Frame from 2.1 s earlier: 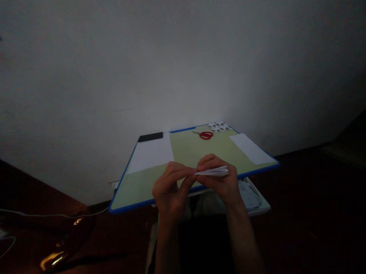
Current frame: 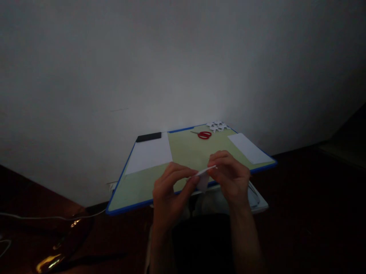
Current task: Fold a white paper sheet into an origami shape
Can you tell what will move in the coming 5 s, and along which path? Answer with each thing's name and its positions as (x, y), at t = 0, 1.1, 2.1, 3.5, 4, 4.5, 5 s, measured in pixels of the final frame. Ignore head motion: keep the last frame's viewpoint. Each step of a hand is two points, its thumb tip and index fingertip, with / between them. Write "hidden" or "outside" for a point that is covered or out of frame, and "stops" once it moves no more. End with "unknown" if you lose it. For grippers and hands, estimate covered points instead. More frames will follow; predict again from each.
folded white paper triangle: (204, 178) (187, 161) (183, 170) (198, 179) (204, 171) (198, 163) (184, 173)
left hand: (198, 179)/(199, 176) (197, 169)/(194, 165) (195, 174)/(184, 162) (193, 179)/(198, 181) (189, 177)/(194, 180) (188, 179)/(178, 160) (181, 169)/(179, 172)
right hand: (207, 170)/(210, 168) (193, 167)/(196, 164) (198, 170)/(196, 166) (203, 175)/(203, 176) (211, 164)/(211, 166) (207, 156)/(207, 155) (186, 170)/(187, 169)

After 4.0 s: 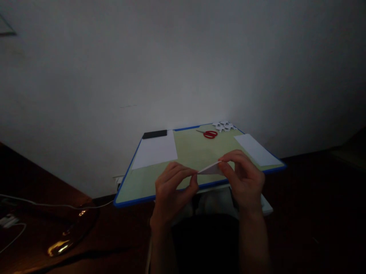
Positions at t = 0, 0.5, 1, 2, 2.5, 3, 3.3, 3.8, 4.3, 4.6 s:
folded white paper triangle: (212, 169) (205, 161) (192, 170) (194, 175) (187, 172) (189, 164) (192, 161) (195, 156) (196, 157) (196, 161)
left hand: (197, 174)/(202, 177) (196, 176)/(187, 157) (190, 166)/(187, 168) (188, 160)/(190, 168) (181, 157)/(183, 167) (186, 158)/(185, 163) (194, 164)/(191, 164) (192, 163)/(191, 165) (192, 161)/(187, 154) (198, 168)/(191, 161)
right hand: (219, 162)/(219, 164) (215, 154)/(215, 153) (193, 167)/(194, 166) (196, 159)/(199, 175) (187, 165)/(189, 174) (190, 162)/(189, 166) (196, 160)/(196, 163) (200, 161)/(203, 148) (202, 155)/(205, 149) (203, 156)/(205, 156)

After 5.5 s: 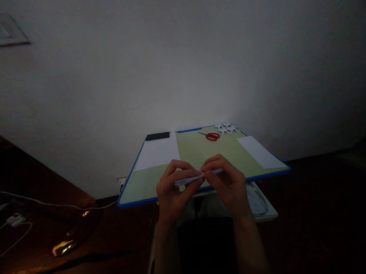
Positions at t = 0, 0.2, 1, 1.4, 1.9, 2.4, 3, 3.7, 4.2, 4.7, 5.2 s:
folded white paper triangle: (197, 177) (197, 178) (198, 183) (197, 185) (200, 180) (202, 182) (202, 185) (200, 186) (201, 184) (202, 185) (203, 186)
left hand: (203, 179)/(202, 175) (204, 179)/(202, 177) (205, 184)/(203, 182) (207, 185)/(205, 183) (197, 185)/(197, 179) (201, 190)/(196, 182) (202, 192)/(192, 194) (196, 193)/(188, 194) (195, 190)/(190, 188) (195, 188)/(191, 187) (195, 187)/(191, 187)
right hand: (203, 173)/(203, 174) (203, 175)/(204, 176) (204, 184)/(203, 180) (204, 185)/(205, 182) (206, 181)/(208, 177) (207, 182)/(210, 183) (208, 185)/(210, 184) (206, 186)/(208, 186) (208, 185)/(212, 184) (210, 190)/(212, 185) (210, 186)/(213, 189)

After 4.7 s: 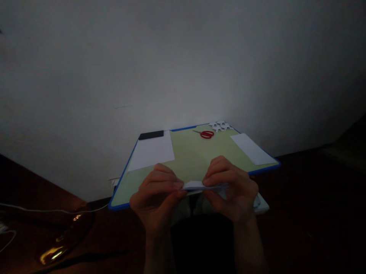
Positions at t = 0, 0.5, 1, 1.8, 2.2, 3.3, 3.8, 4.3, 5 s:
folded white paper triangle: (194, 186) (196, 188) (193, 188) (196, 190) (195, 189) (186, 178) (186, 157) (190, 162) (186, 159)
left hand: (187, 190)/(183, 190) (188, 189)/(183, 189) (184, 186)/(180, 191) (201, 198)/(195, 193) (194, 194)/(191, 192) (193, 176)/(192, 178) (187, 162)/(179, 162) (186, 165)/(180, 162) (188, 164)/(180, 151)
right hand: (203, 191)/(205, 187) (203, 187)/(206, 190) (202, 185)/(203, 194) (199, 191)/(202, 194) (196, 190)/(199, 191) (196, 182)/(196, 175) (197, 163)/(196, 163) (200, 157)/(195, 162) (196, 161)/(192, 158)

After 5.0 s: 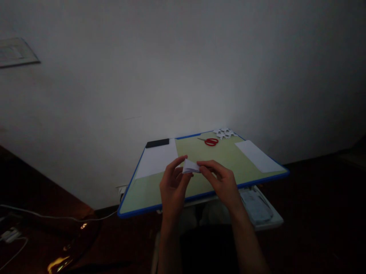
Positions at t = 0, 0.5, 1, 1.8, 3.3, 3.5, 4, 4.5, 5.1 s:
folded white paper triangle: (191, 167) (192, 167) (199, 164) (195, 171) (191, 174) (191, 174) (194, 173) stops
left hand: (192, 171)/(185, 159) (193, 171)/(187, 160) (191, 171)/(189, 171) (191, 169)/(187, 170) (192, 172)/(189, 178) (193, 172)/(191, 179) (198, 175)/(197, 171) (200, 177)/(199, 167) (205, 177)/(200, 166)
right hand: (200, 168)/(196, 165) (200, 169)/(197, 164) (208, 166)/(210, 157) (196, 179)/(197, 161) (205, 179)/(196, 177) (202, 180)/(196, 176) (203, 171)/(204, 174) (202, 169)/(205, 173) (204, 167)/(204, 166)

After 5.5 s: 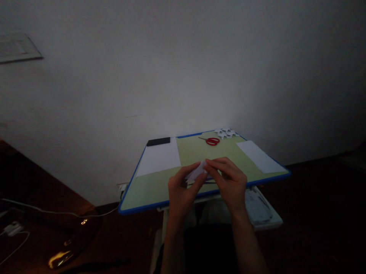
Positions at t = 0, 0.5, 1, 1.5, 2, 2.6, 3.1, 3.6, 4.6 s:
folded white paper triangle: (199, 171) (199, 171) (199, 173) (199, 173) (200, 174) (201, 182) stops
left hand: (207, 175)/(202, 165) (207, 175)/(202, 163) (206, 175)/(202, 164) (206, 176)/(203, 164) (206, 176)/(203, 164) (201, 173)/(203, 173) (195, 173)/(197, 175) (199, 176)/(202, 180) (197, 180)/(200, 185)
right hand: (206, 166)/(204, 163) (208, 168)/(204, 162) (206, 168)/(206, 167) (206, 167)/(208, 167) (206, 169)/(206, 168) (203, 174)/(201, 172) (199, 179)/(200, 177) (199, 181)/(205, 180) (201, 183)/(204, 184)

